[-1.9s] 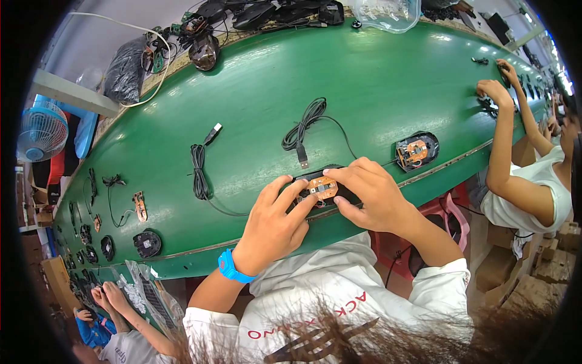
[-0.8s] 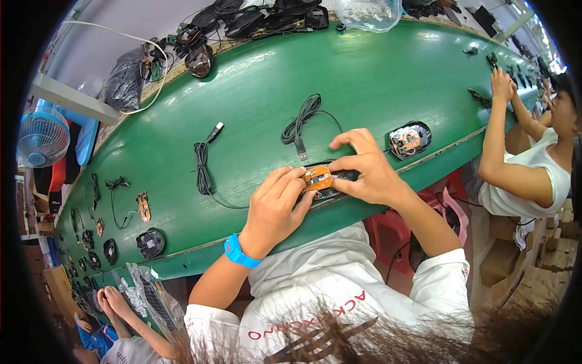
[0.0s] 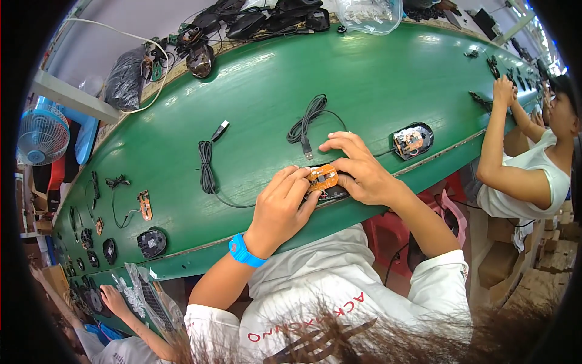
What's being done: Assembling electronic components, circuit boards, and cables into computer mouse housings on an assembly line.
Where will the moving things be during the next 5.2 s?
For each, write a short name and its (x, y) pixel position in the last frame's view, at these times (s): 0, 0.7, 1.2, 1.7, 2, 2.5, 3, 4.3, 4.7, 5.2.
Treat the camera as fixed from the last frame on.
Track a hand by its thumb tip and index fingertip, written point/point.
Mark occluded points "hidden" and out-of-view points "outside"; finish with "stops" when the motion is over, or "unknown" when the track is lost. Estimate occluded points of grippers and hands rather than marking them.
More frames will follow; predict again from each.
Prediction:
orange circuit board with USB cable: (322, 177) (324, 179) (319, 182) (314, 184) (313, 185) (311, 186) (310, 188) (301, 197) stops
black mouse bottom housing: (328, 183) (328, 184) (322, 188) (318, 190) (316, 191) (314, 193) (315, 194) (303, 199) stops
left hand: (315, 191)/(306, 187) (315, 192)/(307, 185) (310, 196)/(301, 190) (305, 198)/(298, 191) unknown
right hand: (336, 178)/(331, 170) (338, 188)/(340, 176) (340, 195)/(340, 189) (334, 197)/(333, 188) (332, 198)/(329, 187) (330, 192)/(328, 186) (338, 194)/(326, 182) (320, 204)/(315, 197) (323, 205)/(315, 201) (324, 208)/(311, 202)

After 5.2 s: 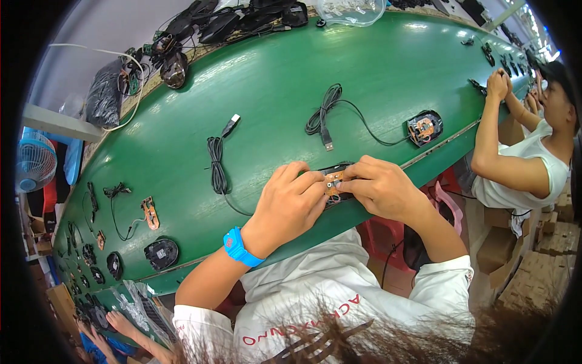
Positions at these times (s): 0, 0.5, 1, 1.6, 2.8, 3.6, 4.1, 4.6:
orange circuit board with USB cable: (334, 184) (337, 184) (341, 183) (339, 185) (344, 181) (347, 179) (348, 179) (346, 174)
black mouse bottom housing: (336, 184) (340, 182) (344, 182) (342, 183) (345, 179) (348, 177) (350, 177) (349, 172)
left hand: (320, 198)/(325, 188) (318, 203)/(330, 192) (321, 204)/(332, 190) (322, 204)/(330, 191) (328, 199)/(336, 186) (331, 197)/(337, 187) (333, 196)/(341, 184) (336, 196)/(339, 180)
right hand: (354, 191)/(342, 186) (364, 200)/(353, 190) (368, 200)/(355, 188) (366, 201)/(353, 191) (360, 198)/(350, 178) (363, 212)/(354, 195) (359, 206)/(355, 192) (366, 198)/(357, 185)

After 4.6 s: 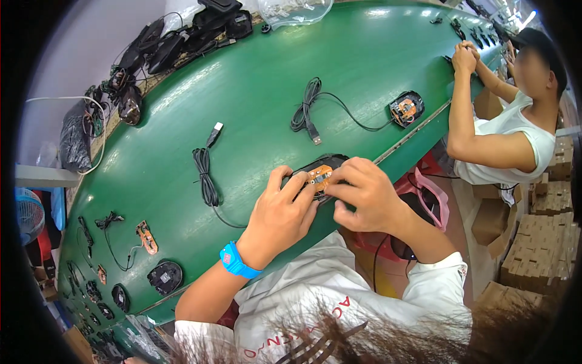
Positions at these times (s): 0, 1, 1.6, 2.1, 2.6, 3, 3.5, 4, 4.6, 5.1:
orange circuit board with USB cable: (318, 178) (297, 163) (299, 162) (302, 161) (305, 161) (307, 153) (315, 152) (318, 150) (321, 144) (324, 141)
black mouse bottom housing: (322, 176) (302, 161) (303, 159) (306, 158) (308, 158) (311, 151) (321, 149) (322, 148) (327, 142) (330, 139)
left hand: (310, 203)/(312, 187) (261, 208)/(259, 181) (269, 206)/(267, 185) (186, 268)/(174, 251) (179, 268)/(170, 257) (302, 181)/(311, 164) (306, 180)/(314, 168) (308, 180)/(318, 164) (312, 172)/(323, 156) (318, 169)/(328, 151)
right hand: (343, 200)/(332, 189) (343, 177)/(334, 156) (327, 194)/(313, 166) (335, 185)/(326, 155) (330, 188)/(322, 166) (329, 184)/(323, 163) (341, 176)/(335, 157) (334, 181)/(327, 163) (338, 173)/(333, 153) (343, 165)/(344, 141)

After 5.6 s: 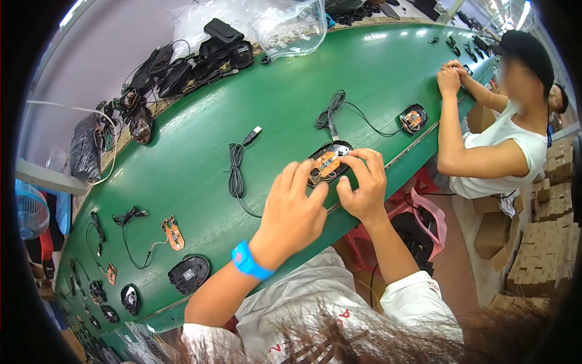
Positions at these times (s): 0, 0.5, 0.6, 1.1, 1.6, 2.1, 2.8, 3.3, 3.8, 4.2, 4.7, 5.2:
orange circuit board with USB cable: (325, 166) (335, 157) (330, 161) (333, 170) (337, 180) stops
black mouse bottom housing: (329, 163) (337, 154) (332, 159) (335, 167) (339, 178) stops
orange circuit board with USB cable: (173, 233) (173, 233) (173, 233) (173, 233) (183, 225) (168, 248) (199, 263) (207, 272) (195, 275) (206, 279) (208, 267) (207, 265)
black mouse bottom housing: (189, 274) (189, 274) (198, 270) (200, 270) (200, 279) (200, 279) (200, 279) (200, 279) (200, 279) (200, 279) (209, 270) (209, 268)
left hand: (312, 205)/(327, 182) (203, 287)/(175, 261) (206, 288)/(177, 263) (213, 274)/(187, 259) (179, 230)/(174, 228) (182, 252)/(178, 251) (197, 271)/(193, 271) (202, 268)/(199, 267) (200, 262)/(197, 262) (200, 261)/(196, 259) (199, 262)/(193, 258) (221, 271)/(213, 262)
right hand: (347, 178)/(345, 158) (361, 165)/(355, 147) (354, 165)/(347, 147) (300, 158)/(282, 141) (197, 227)/(194, 209) (192, 237)/(180, 221) (222, 255)/(207, 255) (232, 266)/(217, 265) (218, 273)/(202, 271) (226, 277)/(214, 273) (235, 255)/(221, 253) (235, 253)/(219, 256)

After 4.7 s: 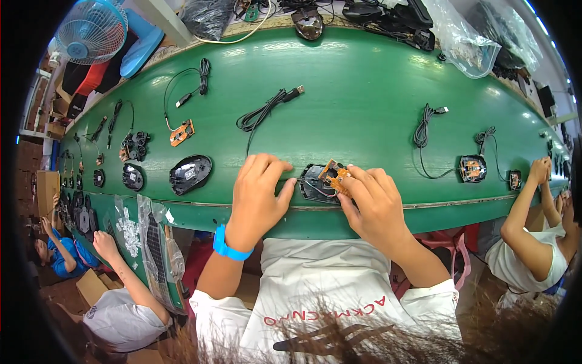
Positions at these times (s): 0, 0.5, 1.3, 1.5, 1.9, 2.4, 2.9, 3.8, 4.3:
orange circuit board with USB cable: (336, 177) (335, 177) (326, 180) (327, 182) (322, 182) (321, 185) (327, 183) (336, 163) (338, 159)
black mouse bottom housing: (329, 184) (327, 184) (328, 183) (328, 183) (326, 183) (325, 183) (327, 180) (338, 160) (336, 157)
left hand: (289, 185)/(287, 176) (306, 210)/(314, 190) (308, 215)/(318, 192) (307, 216)/(318, 192) (297, 222)/(315, 196) (291, 224)/(306, 201) (299, 214)/(322, 191) (318, 184)/(329, 170) (321, 182)/(330, 168)
right hand: (345, 196)/(345, 180) (344, 194)/(337, 183) (348, 198)/(331, 186) (348, 200)/(329, 186) (345, 205)/(329, 187) (346, 211)/(329, 189) (340, 216)/(331, 191) (356, 197)/(347, 173) (347, 190)/(347, 175)

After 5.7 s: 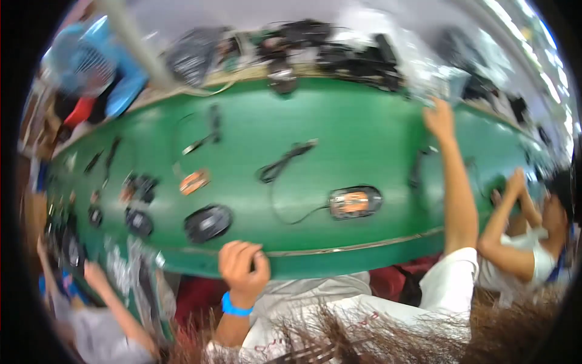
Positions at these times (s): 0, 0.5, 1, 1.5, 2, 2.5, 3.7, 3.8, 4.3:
orange circuit board with USB cable: (194, 182) (194, 182) (194, 182) (194, 182) (206, 190) (208, 187) (252, 197) (253, 197) (269, 200)
black mouse bottom housing: (208, 223) (208, 223) (208, 223) (208, 223) (208, 223) (208, 223) (208, 223) (208, 223) (266, 226)
left hand: (251, 257)/(253, 253) (238, 254)/(233, 249) (206, 242)/(192, 228) (180, 185)/(182, 166) (200, 190)/(197, 189) (213, 201)/(204, 194) (229, 222)/(225, 214) (228, 225)/(224, 219) (241, 230)/(239, 227)
right hand: (426, 108)/(427, 95) (431, 103)/(432, 100) (439, 99)/(440, 91) (220, 177)/(211, 160) (209, 181)/(209, 157) (211, 191)/(222, 173) (267, 202)/(259, 184) (269, 203)/(260, 189) (288, 212)/(278, 203)

